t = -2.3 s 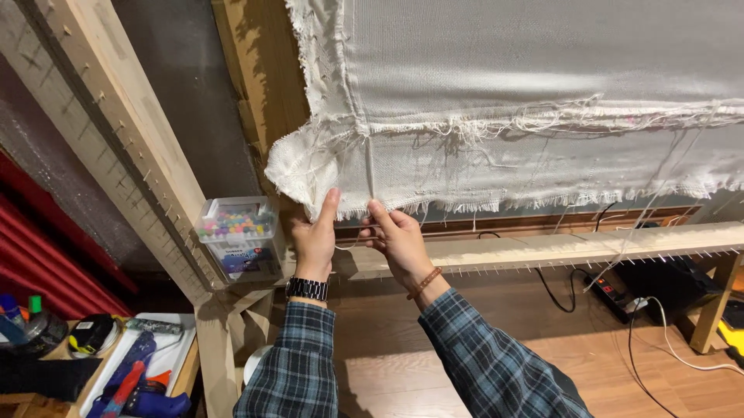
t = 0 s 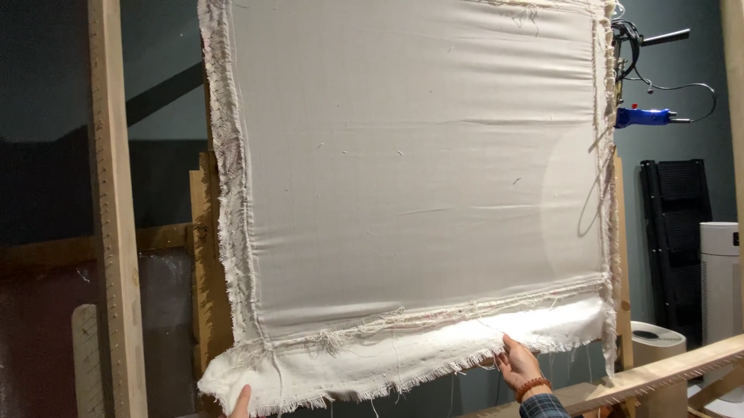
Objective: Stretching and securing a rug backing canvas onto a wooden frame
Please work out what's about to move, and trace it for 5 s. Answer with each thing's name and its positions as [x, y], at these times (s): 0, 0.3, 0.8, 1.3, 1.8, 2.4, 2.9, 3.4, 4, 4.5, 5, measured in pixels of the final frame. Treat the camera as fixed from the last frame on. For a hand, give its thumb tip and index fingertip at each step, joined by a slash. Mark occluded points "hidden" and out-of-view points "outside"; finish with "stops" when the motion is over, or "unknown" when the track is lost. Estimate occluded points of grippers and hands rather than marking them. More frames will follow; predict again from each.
white frayed rug backing canvas: [418, 192] [424, 189] [432, 189] [433, 190] [410, 225] [395, 247] [399, 254] [399, 261] [388, 270] [383, 279] [367, 292]
right hand: [503, 336]/[507, 337] [500, 334]/[501, 336] [494, 338]/[493, 339] [484, 347]/[484, 354] [437, 357]/[439, 359] [392, 364]/[391, 361] [387, 369]/[393, 377] [385, 381]/[395, 389] [381, 340]/[377, 346] [366, 357]/[371, 370] [302, 367]/[310, 376]

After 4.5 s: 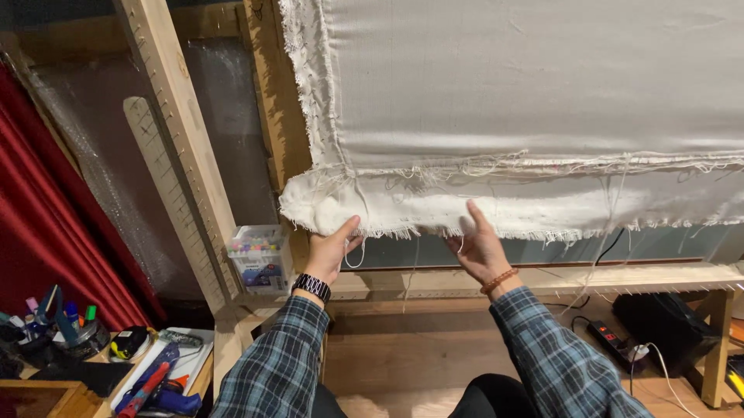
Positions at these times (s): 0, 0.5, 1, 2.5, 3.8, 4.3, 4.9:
white frayed rug backing canvas: [511, 110] [489, 125] [485, 133] [514, 141] [581, 136] [542, 133] [519, 135]
left hand: [361, 218]/[343, 216] [356, 207]/[331, 202] [346, 234]/[333, 234] [357, 239]/[353, 230] [293, 205]/[303, 215] [348, 226]/[349, 226] [349, 224]/[347, 217]
right hand: [469, 204]/[465, 215] [396, 204]/[400, 212] [374, 230]/[381, 235] outside outside [729, 221]/[684, 223] [683, 197]/[670, 201]

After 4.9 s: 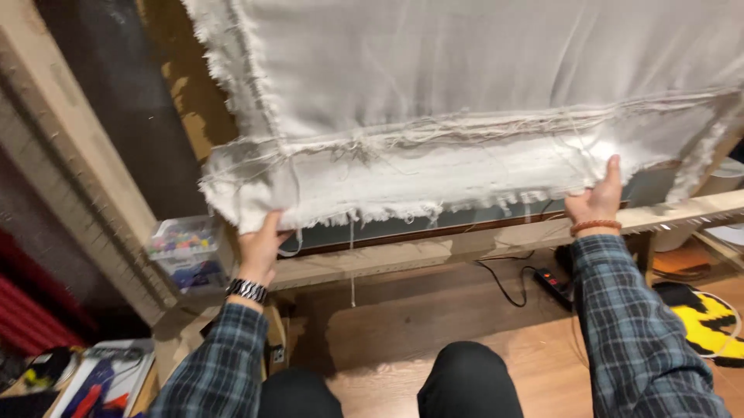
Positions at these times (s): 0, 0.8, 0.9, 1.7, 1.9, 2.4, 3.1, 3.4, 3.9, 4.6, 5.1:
white frayed rug backing canvas: [459, 99] [510, 64] [542, 48] outside [637, 38] [513, 66] [458, 94] [429, 112] [416, 122] [396, 127] [388, 129]
left hand: [280, 212]/[277, 204] [309, 142]/[299, 128] [290, 62]/[288, 45] unknown
right hand: [616, 155]/[603, 159] outside outside unknown

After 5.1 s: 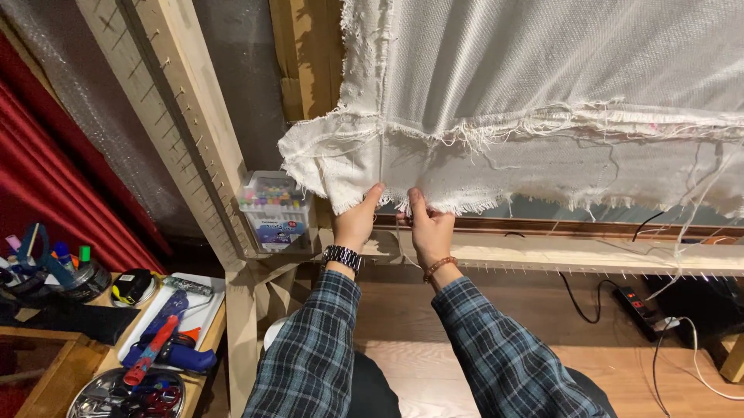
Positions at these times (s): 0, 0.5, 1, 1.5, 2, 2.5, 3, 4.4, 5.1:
white frayed rug backing canvas: [529, 99] [523, 105] [526, 95] [531, 86] [518, 98] [513, 103] [509, 105] [517, 100] [521, 97]
left hand: [384, 202]/[366, 200] [386, 180]/[364, 182] [393, 192]/[372, 206] [395, 193]/[375, 216] [385, 205]/[376, 209] [384, 201]/[378, 214] [385, 194]/[376, 208] [441, 155]/[442, 124] [405, 183]/[406, 168]
right hand: [411, 190]/[406, 213] [410, 188]/[406, 205] [399, 187]/[395, 208] [403, 199]/[399, 219] [399, 194]/[395, 216] [398, 196]/[393, 217] [399, 196]/[394, 217] [419, 201]/[411, 207] [417, 189]/[411, 199]

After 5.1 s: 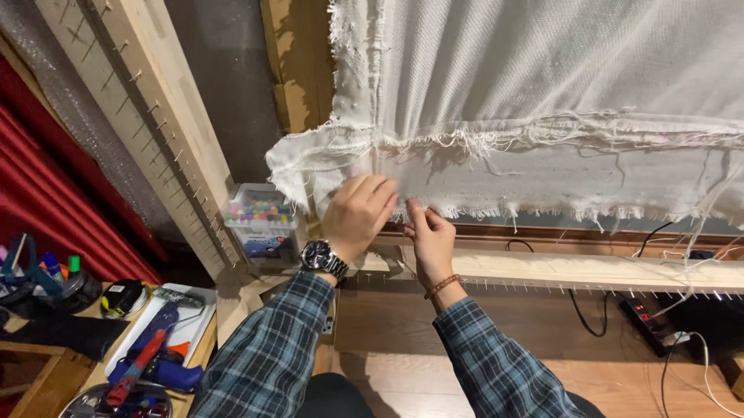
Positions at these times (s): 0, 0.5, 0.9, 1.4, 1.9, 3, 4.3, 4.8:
white frayed rug backing canvas: [523, 107] [515, 111] [513, 111] [511, 116] [509, 117] [495, 127] [491, 129] [492, 132]
left hand: [398, 197]/[400, 182] [378, 200]/[379, 198] [378, 211]/[368, 219] [371, 200]/[371, 218] [378, 192]/[358, 221] [375, 198]/[368, 237] [375, 193]/[372, 208] [388, 201]/[388, 193]
right hand: [412, 203]/[406, 213] [396, 201]/[398, 215] [393, 200]/[397, 216] [395, 199]/[398, 216] [389, 202]/[390, 216] [383, 201]/[390, 224] [386, 200]/[392, 226] [386, 210]/[387, 226]

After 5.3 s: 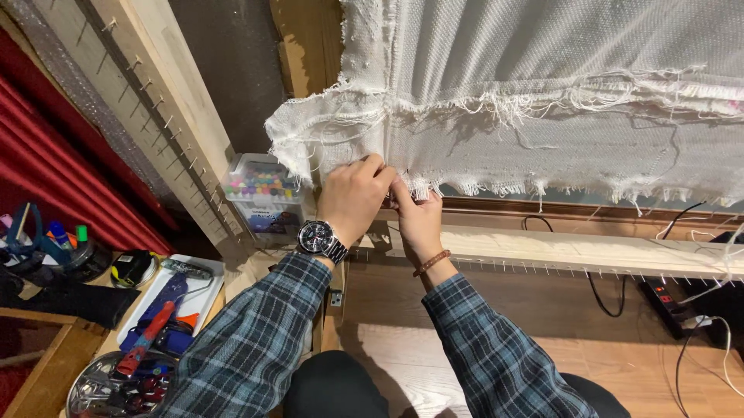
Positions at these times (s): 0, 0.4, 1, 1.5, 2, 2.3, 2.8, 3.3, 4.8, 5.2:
white frayed rug backing canvas: [525, 99] [525, 94] [525, 94] [525, 97] [524, 97] [523, 99] [525, 101] [512, 105] [507, 104] [504, 104]
left hand: [387, 176]/[388, 178] [380, 176]/[387, 166] [389, 164]/[390, 159] [372, 166]/[357, 176] [388, 163]/[376, 168] [395, 167]/[387, 173] [385, 168]/[386, 184] [383, 176]/[382, 193] [380, 172]/[378, 190] [380, 172]/[373, 191]
right hand: [394, 181]/[394, 188] [386, 183]/[390, 193] [395, 188]/[395, 192] [388, 181]/[391, 185] [387, 170]/[393, 179] [391, 175]/[407, 184] [394, 167]/[389, 166] [394, 174]/[387, 179] [389, 172]/[390, 191] [392, 177]/[393, 201]

